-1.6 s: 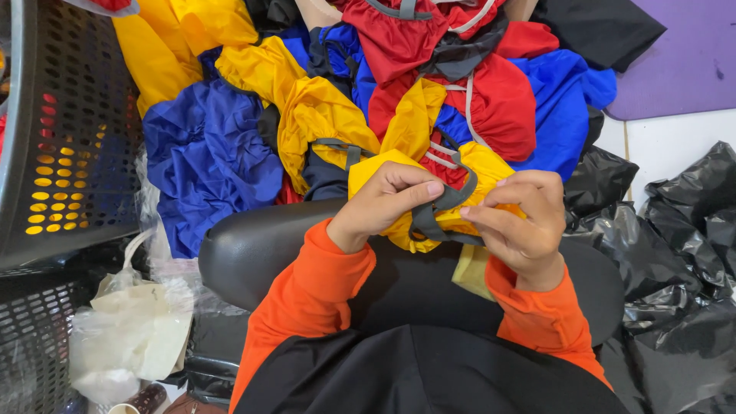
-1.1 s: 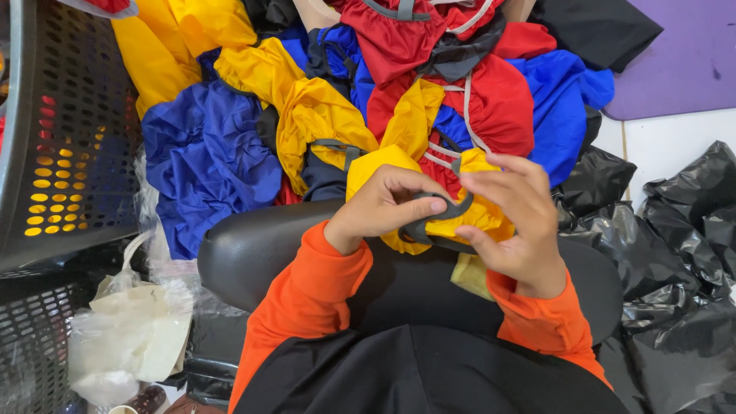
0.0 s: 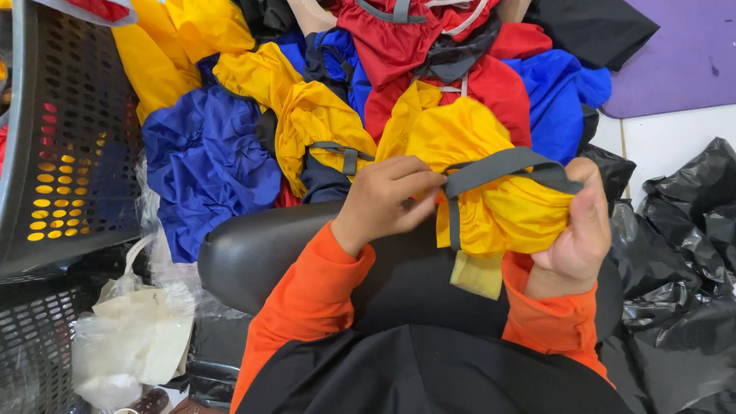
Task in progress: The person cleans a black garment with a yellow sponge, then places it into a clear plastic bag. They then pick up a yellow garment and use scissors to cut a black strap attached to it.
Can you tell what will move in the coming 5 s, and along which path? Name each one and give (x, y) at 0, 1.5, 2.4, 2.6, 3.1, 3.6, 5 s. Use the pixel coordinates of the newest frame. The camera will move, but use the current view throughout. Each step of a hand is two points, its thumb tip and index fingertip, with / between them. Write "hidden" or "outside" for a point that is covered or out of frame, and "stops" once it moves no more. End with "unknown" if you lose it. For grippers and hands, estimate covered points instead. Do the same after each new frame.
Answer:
yellow fabric cover with dark gray strap: (489, 184) (473, 182) (458, 139) (462, 133) (461, 137) (459, 146) (413, 166)
left hand: (436, 195)/(440, 181) (430, 216)/(456, 190) (424, 211)/(435, 136) (425, 232)/(428, 123) (422, 191)/(401, 106) (426, 192)/(393, 97) (397, 163)/(342, 130)
right hand: (590, 193)/(563, 192) (538, 189)/(548, 190) (442, 207)/(463, 192) (435, 207)/(442, 202) (409, 221)/(407, 211) (449, 204)/(451, 197) (542, 362)/(549, 364)

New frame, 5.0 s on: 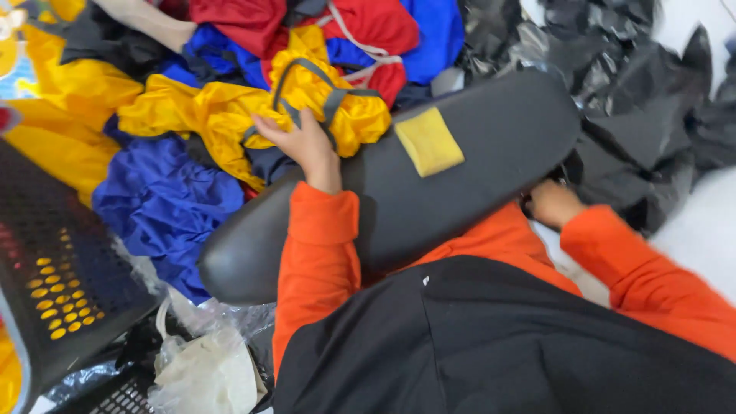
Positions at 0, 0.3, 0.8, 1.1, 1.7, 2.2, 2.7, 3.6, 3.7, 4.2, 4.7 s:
yellow fabric cover with dark gray strap: (324, 101) (336, 95) (331, 84) (332, 75) (307, 73) (292, 73) (269, 81) (264, 84) (264, 83) (267, 89) (271, 85)
black-handled scissors: hidden hidden hidden (568, 120) (379, 19) (377, 58) (352, 117) (339, 110) (339, 110) (340, 108) (345, 112)
left hand: (309, 105)/(251, 106) (335, 112)/(318, 90) (356, 132)/(339, 84) (361, 135)/(356, 82) (341, 113)/(330, 72) (325, 116)/(319, 73) (306, 111)/(282, 79) (318, 110)/(284, 76) (319, 112)/(286, 76) (318, 112)/(286, 79) (330, 117)/(297, 77)
right hand: (533, 204)/(541, 203) (534, 227)/(541, 218) (572, 199)/(571, 196) (580, 123)/(595, 113) (375, 21)/(362, 8) (380, 79)/(356, 37) (357, 135)/(338, 107) (347, 117)/(335, 94) (346, 118)/(336, 95) (346, 113)/(336, 94) (352, 115)/(342, 97)

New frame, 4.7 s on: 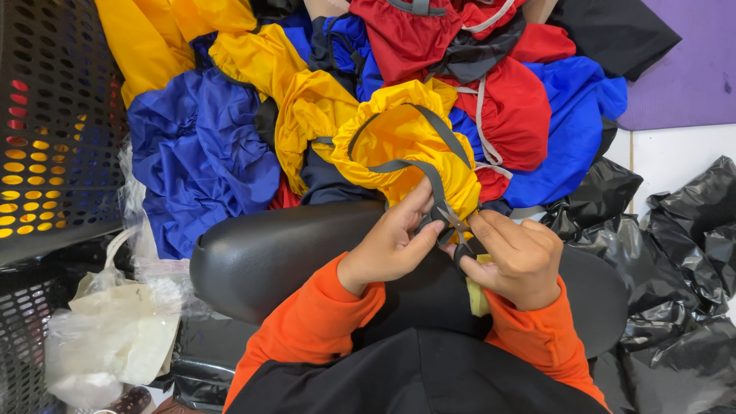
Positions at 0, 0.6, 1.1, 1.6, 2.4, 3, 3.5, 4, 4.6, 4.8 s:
yellow fabric cover with dark gray strap: (408, 149) (407, 147) (404, 144) (401, 145) (401, 150) (404, 153) (406, 154) (407, 152) (412, 155) (423, 158)
black-handled scissors: (461, 233) (463, 243) (461, 241) (455, 244) (459, 235) (464, 234) (459, 232) (459, 233) (465, 237) (502, 255)
left hand: (442, 228)/(441, 163) (435, 221)/(431, 155) (433, 216)/(420, 149) (438, 219)/(418, 151) (438, 225)/(431, 160) (438, 228)/(441, 176) (434, 228)/(437, 175) (439, 230)/(439, 170) (441, 233)/(449, 176) (449, 240)/(458, 186)
right hand: (465, 241)/(470, 219) (443, 250)/(466, 228) (442, 246)/(467, 229) (435, 246)/(457, 233) (464, 238)/(470, 223) (472, 243)/(471, 222) (466, 244)/(464, 224) (462, 241)/(465, 224) (455, 239)/(468, 231) (459, 248)/(487, 230)

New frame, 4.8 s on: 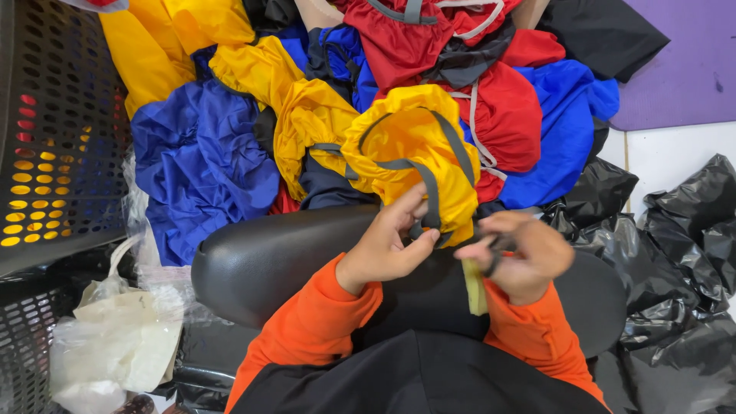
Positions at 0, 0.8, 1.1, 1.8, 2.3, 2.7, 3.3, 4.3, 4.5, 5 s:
yellow fabric cover with dark gray strap: (414, 155) (465, 170) (463, 191) (447, 193) (461, 211) (423, 213) (417, 191) (462, 226) (469, 226) (462, 204)
black-handled scissors: (495, 248) (593, 198) (604, 203) (551, 211) (512, 268) (533, 220) (505, 204) (583, 208) (593, 206) (530, 222)
left hand: (442, 235)/(449, 182) (337, 199)/(361, 200) (340, 205)/(353, 222) (378, 161)/(368, 143) (435, 198)/(475, 175) (413, 197)/(435, 162) (375, 168)/(358, 165) (378, 176)/(389, 201) (381, 179)/(396, 199) (468, 237)/(469, 202)
right hand: (453, 243)/(479, 224) (568, 184)/(590, 173) (572, 182)/(606, 176) (528, 224)/(530, 213) (484, 280)/(483, 267) (488, 233)/(500, 210) (477, 211)/(487, 198) (563, 224)/(561, 210) (575, 218)/(571, 207) (487, 231)/(498, 215)

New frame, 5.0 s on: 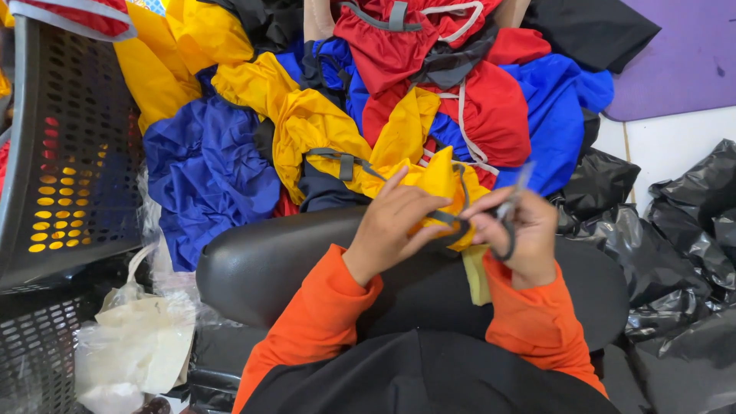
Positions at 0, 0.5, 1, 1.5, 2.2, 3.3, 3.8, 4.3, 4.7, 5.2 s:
yellow fabric cover with dark gray strap: (443, 195) (436, 203) (427, 244) (457, 203) (401, 212) (402, 211) (417, 214) (426, 217) (421, 215) (389, 192)
black-handled scissors: (511, 209) (505, 202) (466, 234) (538, 222) (475, 241) (472, 213) (507, 204) (531, 197) (505, 205) (500, 203)
left hand: (449, 226)/(447, 192) (406, 204)/(410, 210) (371, 209)/(363, 201) (403, 241)/(374, 171) (341, 174)/(340, 155) (419, 212)/(424, 206) (389, 187)/(400, 188) (385, 202)/(394, 192) (428, 265)/(417, 169) (410, 194)/(397, 166)
right hand: (471, 221)/(481, 204) (468, 196)/(483, 187) (444, 243)/(444, 208) (511, 194)/(525, 208) (463, 247)/(467, 234) (456, 217)/(467, 200) (486, 217)/(487, 204) (514, 209)/(519, 197) (483, 215)/(490, 205) (458, 216)/(483, 208)

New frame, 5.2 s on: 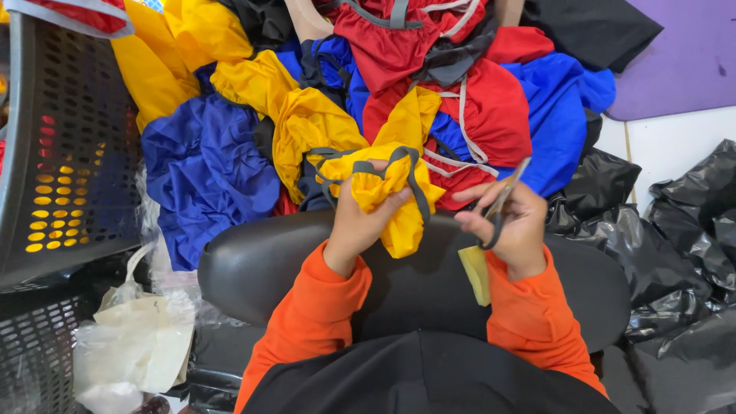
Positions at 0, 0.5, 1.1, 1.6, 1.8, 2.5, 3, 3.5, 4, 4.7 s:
yellow fabric cover with dark gray strap: (389, 193) (398, 195) (411, 192) (448, 374) (360, 319) (350, 307) (329, 303) (325, 333) (328, 348) (341, 391)
black-handled scissors: (501, 202) (475, 208) (539, 208) (698, 367) (491, 308) (493, 399) (521, 366) (534, 399) outside outside
left hand: (410, 194)/(397, 167) (390, 181)/(375, 160) (354, 175)/(355, 169) (279, 402)/(300, 362) (276, 320)/(270, 286) (227, 305)/(227, 291) (201, 314)/(190, 320) (333, 345)/(316, 323) (358, 370)/(365, 359) outside
right hand: (459, 217)/(484, 208) (441, 224)/(454, 196) (510, 182)/(555, 184) (653, 337)/(653, 307) (473, 309)/(497, 268) (506, 399)/(511, 401) (517, 380)/(543, 372) (526, 408)/(543, 396) outside/(460, 403) outside

